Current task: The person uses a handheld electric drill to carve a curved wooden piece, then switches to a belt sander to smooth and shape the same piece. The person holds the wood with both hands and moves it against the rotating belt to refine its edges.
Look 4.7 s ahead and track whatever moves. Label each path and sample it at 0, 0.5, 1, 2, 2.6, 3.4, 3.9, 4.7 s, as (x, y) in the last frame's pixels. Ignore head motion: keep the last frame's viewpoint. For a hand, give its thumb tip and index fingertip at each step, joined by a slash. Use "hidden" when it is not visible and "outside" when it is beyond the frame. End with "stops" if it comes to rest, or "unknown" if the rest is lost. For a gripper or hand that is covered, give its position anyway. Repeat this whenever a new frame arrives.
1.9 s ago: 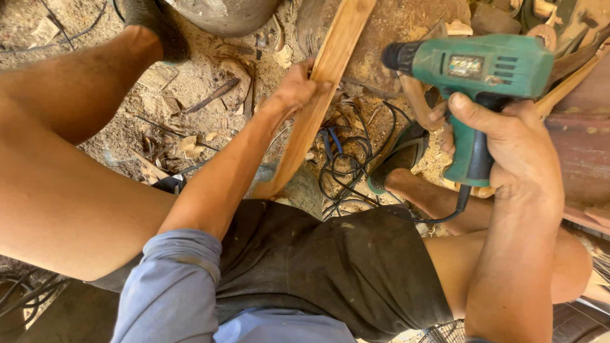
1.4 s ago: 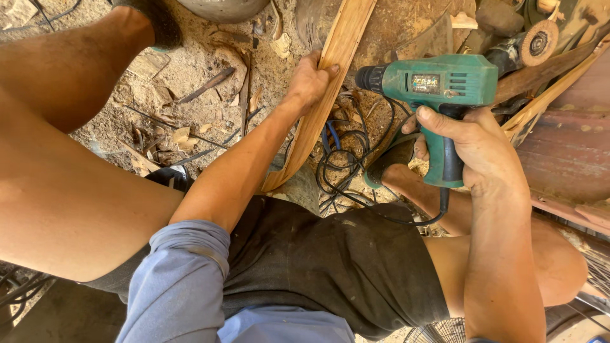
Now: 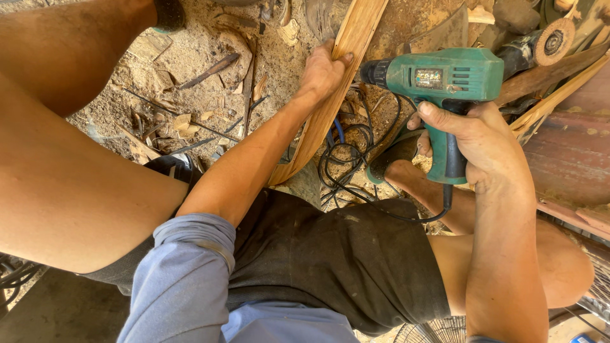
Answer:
green electric drill: (442, 84) (433, 82) (432, 80) (429, 80) (425, 86) (499, 67) (461, 79) (448, 79)
light curved wooden piece: (344, 67) (347, 65) (347, 63) (347, 63) (351, 57) (347, 56) (347, 37) (353, 41)
left hand: (349, 57)/(330, 38) (346, 57)/(330, 37) (349, 55)/(331, 38) (350, 53)/(333, 37) (352, 55)/(341, 42) (338, 101)/(330, 87) (347, 56)/(340, 53) (350, 57)/(339, 50)
right hand: (423, 106)/(419, 98) (407, 111)/(415, 90) (405, 110)/(414, 93) (403, 111)/(410, 96) (398, 114)/(404, 104) (468, 91)/(464, 85) (440, 102)/(436, 94) (429, 98)/(425, 93)

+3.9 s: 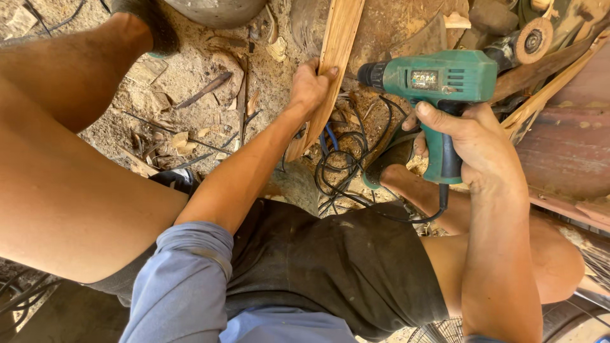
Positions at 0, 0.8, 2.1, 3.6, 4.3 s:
green electric drill: (438, 86) (427, 86) (423, 89) (416, 85) (409, 83)
right hand: (420, 108)/(418, 101) (410, 105)/(408, 100) (403, 109)/(406, 93) (392, 111)/(398, 96) (386, 108)/(392, 103)

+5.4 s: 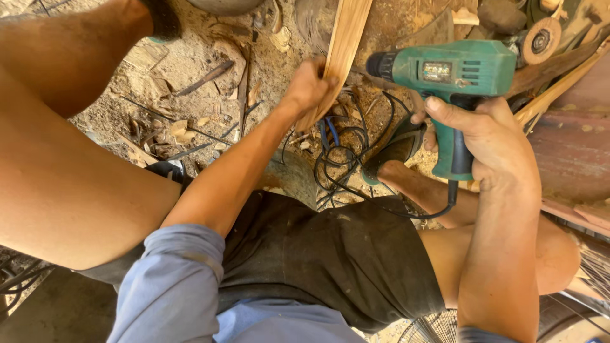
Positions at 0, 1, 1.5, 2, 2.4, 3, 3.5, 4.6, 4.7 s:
green electric drill: (452, 80) (436, 79) (434, 79) (435, 80) (432, 79) (433, 73) (423, 82) (461, 74) (461, 76)
light curved wooden piece: (345, 40) (352, 43) (353, 42) (354, 47) (354, 45) outside outside outside outside
left hand: (336, 85)/(331, 72) (344, 68)/(333, 54) (344, 70)/(334, 54) (343, 72)/(334, 56) (343, 74)/(334, 58) (346, 67)/(341, 60) (346, 73)/(339, 64) (345, 71)/(341, 64) (338, 82)/(335, 65)
right hand: (429, 104)/(425, 96) (418, 99)/(416, 94) (416, 100)/(416, 95) (416, 100)/(415, 94) (410, 101)/(414, 95) (405, 102)/(408, 87) (398, 106)/(402, 96) (436, 102)/(448, 77) (436, 102)/(440, 81)

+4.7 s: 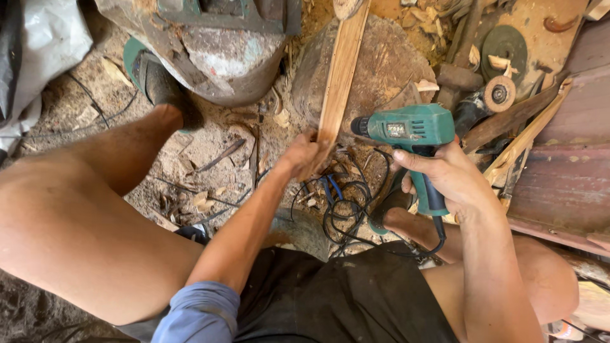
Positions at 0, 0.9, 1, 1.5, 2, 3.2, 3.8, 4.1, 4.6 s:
green electric drill: (412, 133) (399, 139) (397, 137) (395, 136) stops
right hand: (396, 155)/(398, 138) (385, 158)/(384, 150) (385, 156)/(384, 148) (382, 154)/(382, 147) stops

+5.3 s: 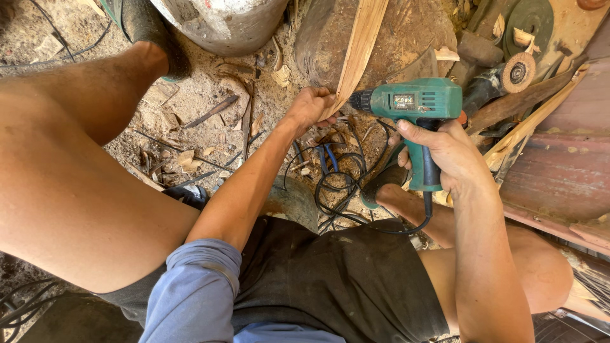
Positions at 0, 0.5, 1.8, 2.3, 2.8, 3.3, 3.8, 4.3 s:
green electric drill: (416, 107) (416, 106) (417, 104) (413, 101) (409, 99) (407, 99) (402, 98) (393, 99)
left hand: (334, 97)/(335, 96) (332, 104)/(335, 98) (333, 103)/(335, 97) (333, 103)/(334, 96) (333, 101)/(334, 94) (333, 101)/(334, 93) (334, 102)/(335, 94) (326, 107)/(330, 93)
right hand: (400, 124)/(399, 120) (400, 123)/(398, 118) (401, 120)/(398, 117) (396, 119)/(397, 113) (392, 120)/(395, 118) (390, 119)/(395, 114) (383, 121)/(386, 116) (375, 124)/(381, 118)

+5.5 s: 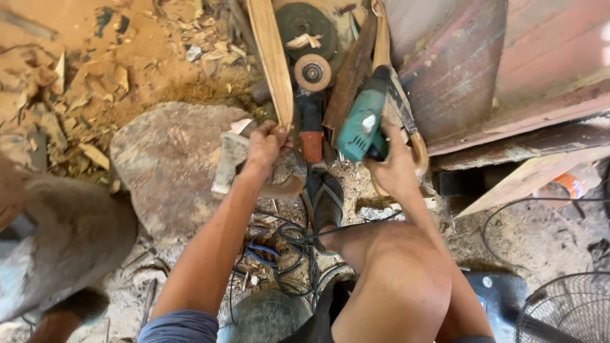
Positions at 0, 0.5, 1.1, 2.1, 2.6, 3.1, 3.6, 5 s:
green electric drill: (365, 122) (368, 118) (388, 123) (309, 147) stops
light curved wooden piece: (272, 52) (160, 44) stops
dark blade-shaped wooden plank: (351, 76) (351, 76) (353, 49) (285, 22) (129, 130) (207, 175) (200, 202) (152, 182)
left hand: (284, 126)/(286, 125) (306, 131)/(309, 103) (350, 87)/(335, 71) (200, 224)/(160, 182) (56, 316)/(106, 260) outside outside (176, 284)/(163, 245)
right hand: (361, 160)/(381, 119) (369, 155)/(385, 115) (379, 158)/(407, 120) (314, 111)/(298, 64) (60, 173)/(62, 153) (126, 178)/(103, 167) (118, 178)/(95, 175) (116, 161)/(88, 148)

